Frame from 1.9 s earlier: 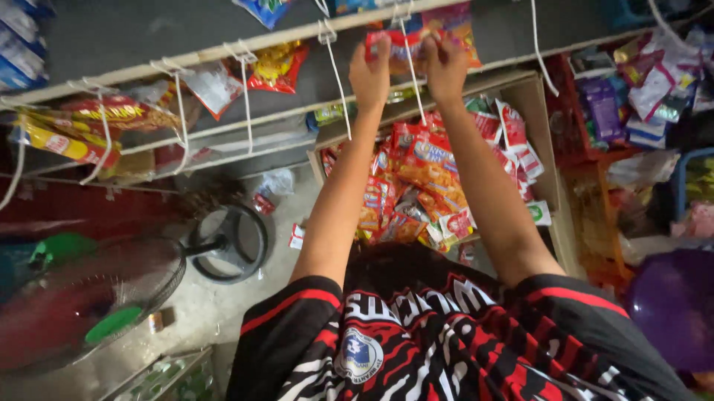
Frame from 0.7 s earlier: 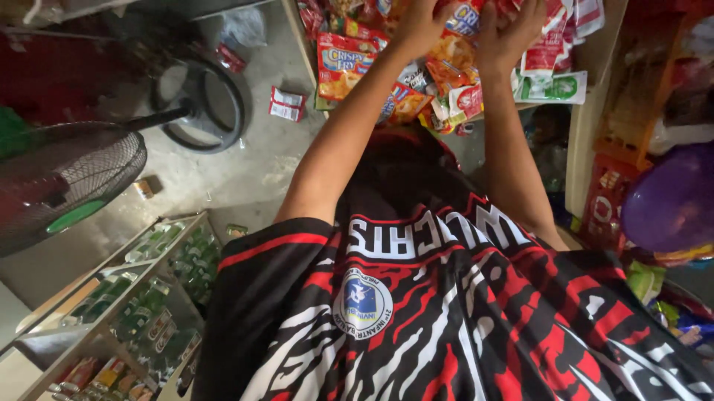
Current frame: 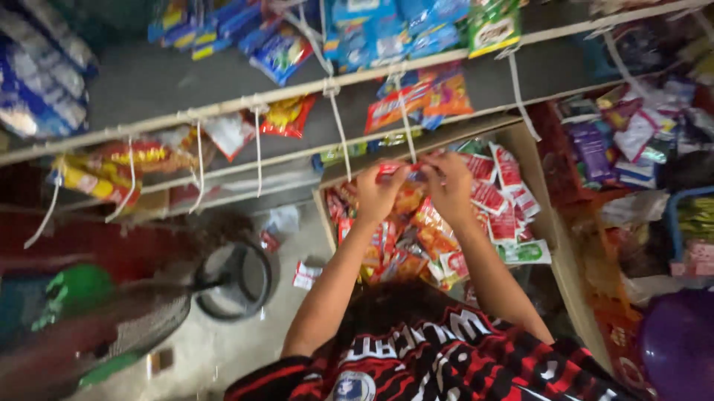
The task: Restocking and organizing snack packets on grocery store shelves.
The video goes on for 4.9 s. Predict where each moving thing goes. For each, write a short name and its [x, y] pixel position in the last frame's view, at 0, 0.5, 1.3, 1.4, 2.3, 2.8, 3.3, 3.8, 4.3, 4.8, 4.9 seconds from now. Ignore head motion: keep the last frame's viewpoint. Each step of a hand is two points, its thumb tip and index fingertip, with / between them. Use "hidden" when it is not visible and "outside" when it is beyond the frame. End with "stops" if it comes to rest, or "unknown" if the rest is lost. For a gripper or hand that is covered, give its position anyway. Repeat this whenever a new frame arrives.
red Crispy Fry packet: [404, 175] [416, 156] [424, 82] [397, 85] [397, 85] [397, 85] [397, 85] [397, 85] hidden hidden hidden
red Crispy Fry packet: hidden hidden hidden [425, 175] [428, 197] [412, 183] [401, 181] [401, 169] [381, 79] [378, 72] [378, 72]
left hand: [407, 170]/[405, 166] [401, 149]/[400, 150] [396, 107]/[371, 103] [395, 126]/[367, 116] [429, 201]/[427, 190] [398, 179]/[395, 174] [394, 175]/[399, 167] [399, 163]/[400, 157] [367, 86]/[364, 78] [376, 115]/[368, 115] [387, 142]/[377, 143]
right hand: [426, 167]/[424, 159] [422, 153]/[420, 148] [434, 103]/[473, 79] [443, 129]/[462, 107] [433, 191]/[438, 184] [426, 176]/[425, 169] [420, 171]/[415, 164] [416, 170]/[412, 161] [390, 81]/[392, 80] [406, 107]/[428, 84] [413, 124]/[411, 120]

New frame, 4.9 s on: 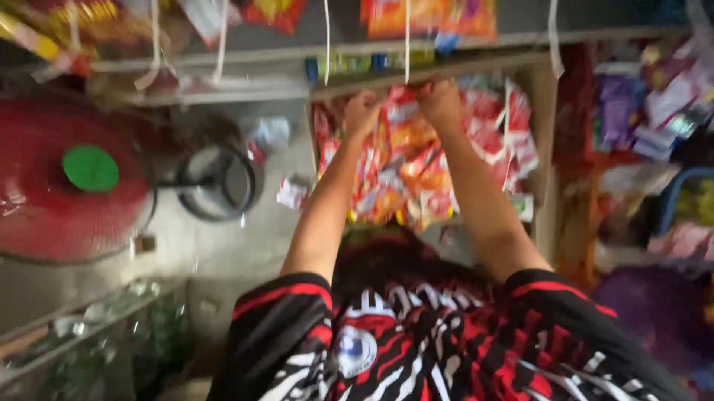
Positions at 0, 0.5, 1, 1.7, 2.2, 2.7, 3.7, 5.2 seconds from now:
red Crispy Fry packet: [406, 120] [415, 113] [409, 127] [382, 136] [366, 128] [380, 116] hidden [382, 27]
red Crispy Fry packet: hidden hidden hidden hidden hidden hidden [391, 115] [359, 154]
left hand: [387, 96]/[376, 94] [398, 145]/[390, 138] [391, 105]/[378, 94] [384, 121]/[385, 115] [370, 100]/[370, 99] [375, 88]/[378, 89] [383, 148]/[379, 127] [369, 115]/[369, 109]
right hand: [421, 82]/[420, 76] [408, 135]/[416, 114] [399, 156]/[395, 145] [399, 120]/[408, 114] [392, 106]/[395, 102] [403, 97]/[403, 95] [397, 129]/[415, 116] [390, 115]/[393, 116]

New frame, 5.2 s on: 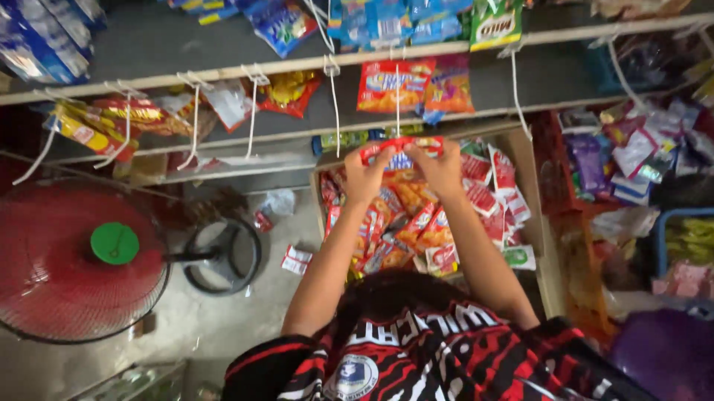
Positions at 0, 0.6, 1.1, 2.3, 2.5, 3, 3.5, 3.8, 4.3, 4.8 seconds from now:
red Crispy Fry packet: [400, 157] [407, 150] [400, 76] [390, 83] [390, 83] [390, 83] [390, 83] [390, 83] hidden hidden
red Crispy Fry packet: hidden hidden [424, 169] [418, 174] [427, 162] [400, 160] [396, 157] [397, 124] [384, 81] [384, 81]
left hand: [391, 150]/[390, 146] [398, 146]/[397, 141] [381, 99]/[361, 94] [410, 199]/[406, 185] [431, 194]/[431, 174] [396, 154]/[396, 150] [389, 147]/[391, 148] [389, 110]/[385, 107] [377, 143]/[348, 133] [397, 210]/[385, 198]
right hand: [409, 147]/[411, 148] [413, 146]/[413, 146] [410, 85]/[421, 92] [432, 200]/[430, 194] [419, 188]/[419, 179] [416, 156]/[416, 152] [411, 148]/[412, 145] [415, 112]/[416, 109] [406, 131]/[417, 123] [404, 193]/[409, 197]

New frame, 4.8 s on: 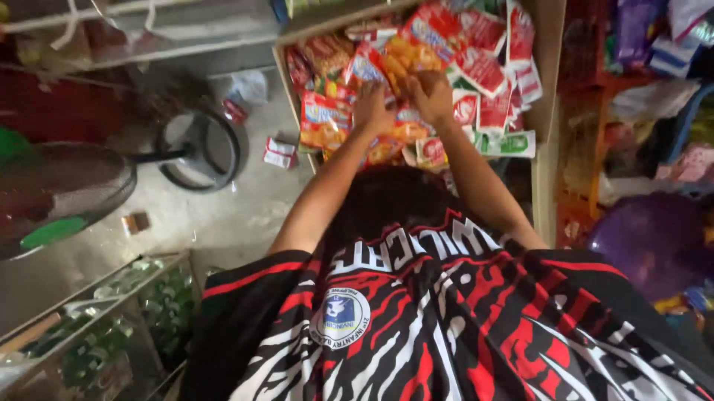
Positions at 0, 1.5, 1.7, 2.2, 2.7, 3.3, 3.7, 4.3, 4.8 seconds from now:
red Crispy Fry packet: [404, 74] outside outside outside outside stops
red Crispy Fry packet: hidden hidden hidden hidden [414, 55] [407, 67] [409, 64] [429, 36] [387, 11]
left hand: [399, 102]/[386, 86] outside outside outside [385, 40]/[370, 16] [411, 78]/[403, 84] [373, 26]/[395, 45] [416, 26]/[418, 24] outside
right hand: [411, 81]/[416, 85] [409, 2]/outside outside outside [437, 24]/[447, 13] [417, 98]/[420, 81] [433, 93]/[422, 78] [456, 25]/[469, 9] outside

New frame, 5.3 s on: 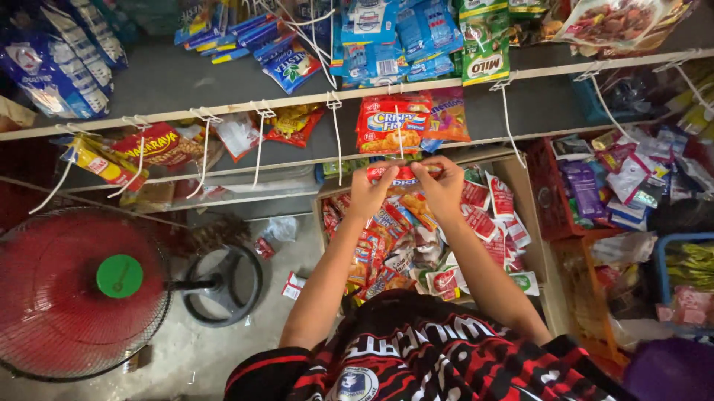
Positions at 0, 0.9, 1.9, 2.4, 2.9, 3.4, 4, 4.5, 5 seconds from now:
red Crispy Fry packet: [402, 178] [407, 187] [405, 148] [396, 121] [371, 115] stops
red Crispy Fry packet: hidden hidden hidden hidden [390, 202] [415, 194] [395, 189] [391, 177] [390, 170]
left hand: [397, 169]/[401, 164] [408, 184]/[406, 177] [393, 137]/[388, 135] [385, 144]/[365, 139] [402, 224]/[394, 215] [386, 178]/[399, 181] [393, 182]/[392, 179] [378, 165]/[381, 165] [380, 156]/[382, 154]
right hand: [416, 165]/[419, 167] [421, 186]/[420, 179] [420, 141]/[416, 137] [419, 135]/[445, 124] [419, 216]/[425, 203] [429, 224]/[433, 214] [409, 188]/[411, 186] [404, 169]/[401, 171] [404, 159]/[403, 160]

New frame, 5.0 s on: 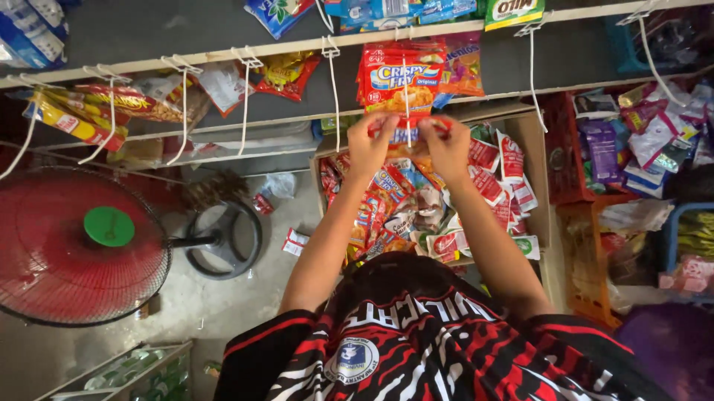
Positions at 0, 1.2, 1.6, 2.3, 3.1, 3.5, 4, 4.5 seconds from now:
red Crispy Fry packet: [406, 134] [398, 77] [398, 77] [398, 77] hidden hidden hidden hidden
red Crispy Fry packet: hidden [376, 156] [402, 141] [413, 108] [370, 46] stops
red Crispy Fry packet: hidden hidden hidden hidden hidden [366, 176] [382, 156] [405, 143]
left hand: [396, 118]/[397, 115] [390, 171]/[372, 152] [407, 151]/[394, 130] [404, 109]/[402, 103] [376, 109]/[363, 108] [360, 171]/[355, 152] [386, 161]/[382, 146] [399, 132]/[402, 128]
right hand: [422, 122]/[420, 123] [397, 169]/[400, 168] [425, 143]/[429, 141] [421, 108]/[421, 107] [406, 96]/[416, 100] [374, 163]/[378, 160] [386, 153]/[391, 148] [420, 136]/[421, 134]

